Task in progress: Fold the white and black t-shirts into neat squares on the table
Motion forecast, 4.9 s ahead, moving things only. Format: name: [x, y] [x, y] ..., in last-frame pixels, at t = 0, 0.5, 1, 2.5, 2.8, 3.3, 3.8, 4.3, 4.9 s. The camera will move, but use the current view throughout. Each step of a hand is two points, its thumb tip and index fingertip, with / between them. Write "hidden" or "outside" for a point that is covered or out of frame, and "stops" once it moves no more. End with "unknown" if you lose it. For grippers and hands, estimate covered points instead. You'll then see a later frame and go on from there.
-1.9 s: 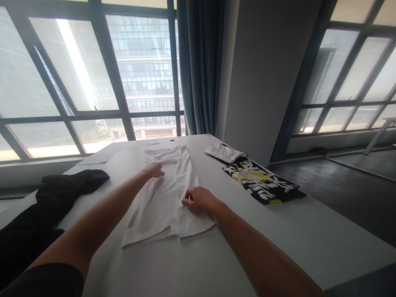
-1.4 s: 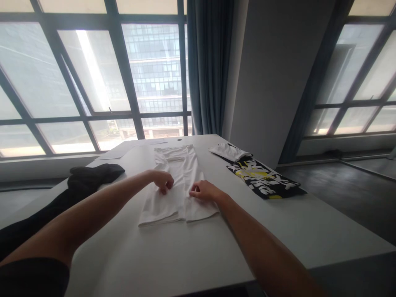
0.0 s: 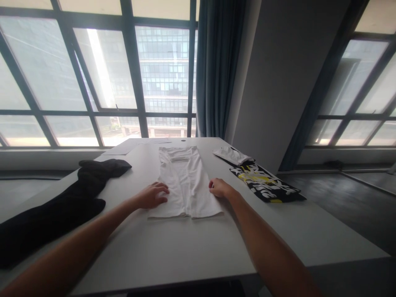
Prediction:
white t-shirt: [184, 177] [184, 179] [180, 178] [180, 181] [180, 182] [182, 179] [183, 185] stops
left hand: [167, 199]/[168, 195] [165, 218]/[167, 206] [163, 217]/[158, 215] [163, 165]/[159, 167] [163, 163]/[160, 162] [173, 174]/[169, 168] [169, 189]/[168, 180] [168, 200]/[170, 187] [155, 214]/[164, 209]
right hand: [213, 191]/[210, 188] [209, 199]/[211, 192] [186, 201]/[194, 198] [190, 200]/[193, 197] [190, 200]/[193, 197] [191, 200]/[193, 197] [202, 191]/[205, 187] [216, 203]/[213, 202] [222, 199]/[212, 196]

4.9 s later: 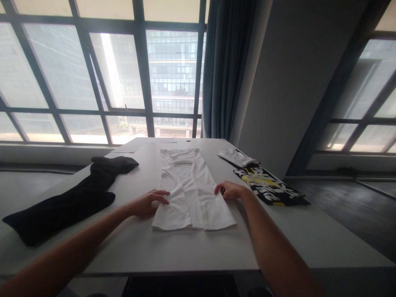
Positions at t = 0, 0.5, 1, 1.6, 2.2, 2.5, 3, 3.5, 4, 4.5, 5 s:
white t-shirt: [188, 185] [183, 184] [180, 177] [180, 176] [179, 178] [179, 178] [178, 187] stops
left hand: [160, 209]/[168, 205] [152, 195]/[153, 197] [159, 182]/[155, 175] [154, 190]/[155, 178] [156, 192]/[158, 183] [154, 196]/[155, 192] [149, 198]/[154, 198] [156, 182]/[155, 180] [156, 183]/[156, 177] [164, 189]/[162, 180] [159, 184]/[155, 177]
right hand: [224, 200]/[215, 196] [209, 192]/[209, 191] [202, 182]/[204, 182] [204, 181]/[204, 175] [204, 187]/[207, 180] [206, 192]/[207, 184] [206, 198]/[208, 190] [203, 183]/[202, 179] [205, 183]/[204, 178] [192, 188]/[195, 180] [198, 185]/[202, 178]

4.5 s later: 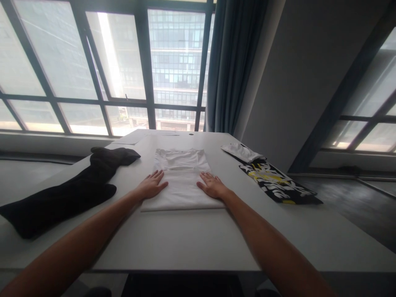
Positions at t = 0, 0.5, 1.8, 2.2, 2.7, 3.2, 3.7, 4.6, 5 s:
left hand: [167, 183]/[165, 173] [162, 178]/[158, 170] [157, 172]/[156, 171] [155, 173]/[157, 168] [156, 175]/[158, 168] [155, 171]/[157, 164] [166, 183]/[165, 174] [149, 198]/[163, 185] [154, 187]/[162, 184]
right hand: [197, 183]/[199, 175] [203, 179]/[207, 172] [194, 167]/[195, 167] [196, 169]/[199, 167] [204, 173]/[208, 171] [208, 169]/[208, 165] [198, 179]/[204, 171] [218, 192]/[210, 179] [213, 184]/[209, 182]

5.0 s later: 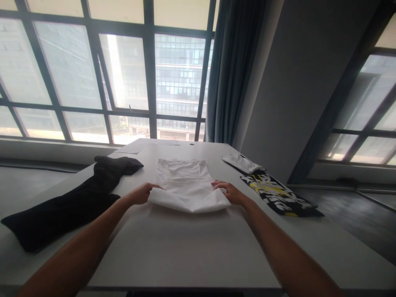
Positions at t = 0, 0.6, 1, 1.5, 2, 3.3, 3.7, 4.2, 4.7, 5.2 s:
white t-shirt: [186, 188] [183, 177] [182, 182] [181, 184] [182, 183] [185, 198] stops
left hand: [159, 197]/[166, 194] [159, 170]/[156, 170] [159, 183]/[161, 173] [155, 186]/[158, 178] [160, 188]/[156, 182] [157, 184]/[155, 181] [165, 181]/[157, 187] [161, 174]/[157, 185] [164, 177]/[159, 185] [153, 177]/[150, 182]
right hand: [216, 195]/[213, 192] [210, 171]/[213, 169] [208, 182]/[205, 176] [208, 182]/[207, 179] [209, 183]/[209, 181] [210, 180]/[208, 176] [207, 176]/[206, 177] [207, 178]/[207, 176] [203, 175]/[203, 173] [205, 175]/[207, 175]

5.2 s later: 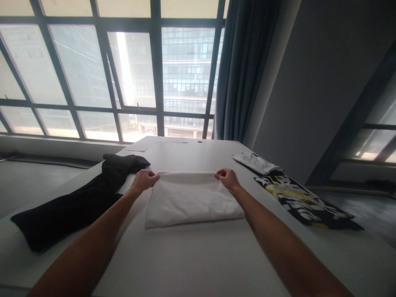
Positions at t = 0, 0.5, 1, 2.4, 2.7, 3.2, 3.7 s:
white t-shirt: [192, 200] [192, 201] [191, 201] [195, 200] [190, 200] [193, 196] [213, 192]
left hand: [160, 177]/[156, 182] [161, 177]/[161, 174] [159, 179]/[161, 178] [187, 200]/[185, 189] [173, 187]/[168, 179] [161, 182]/[156, 177] [163, 183]/[158, 179]
right hand: [215, 176]/[216, 175] [217, 177]/[215, 175] [217, 178]/[213, 178] [213, 180]/[221, 175] [211, 184]/[224, 175] [220, 174]/[217, 167] [232, 169]/[228, 163]

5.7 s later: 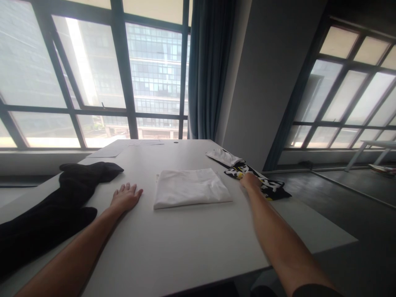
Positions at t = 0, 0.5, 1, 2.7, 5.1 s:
white t-shirt: [190, 188] [190, 188] [190, 188] [190, 188] [270, 192]
black, white and yellow printed t-shirt: [260, 181] [241, 184] [223, 186] hidden [220, 157]
left hand: [141, 190]/[135, 185] [141, 190]/[135, 185] [141, 190]/[135, 185] [136, 197]/[132, 190] [142, 190]/[136, 185]

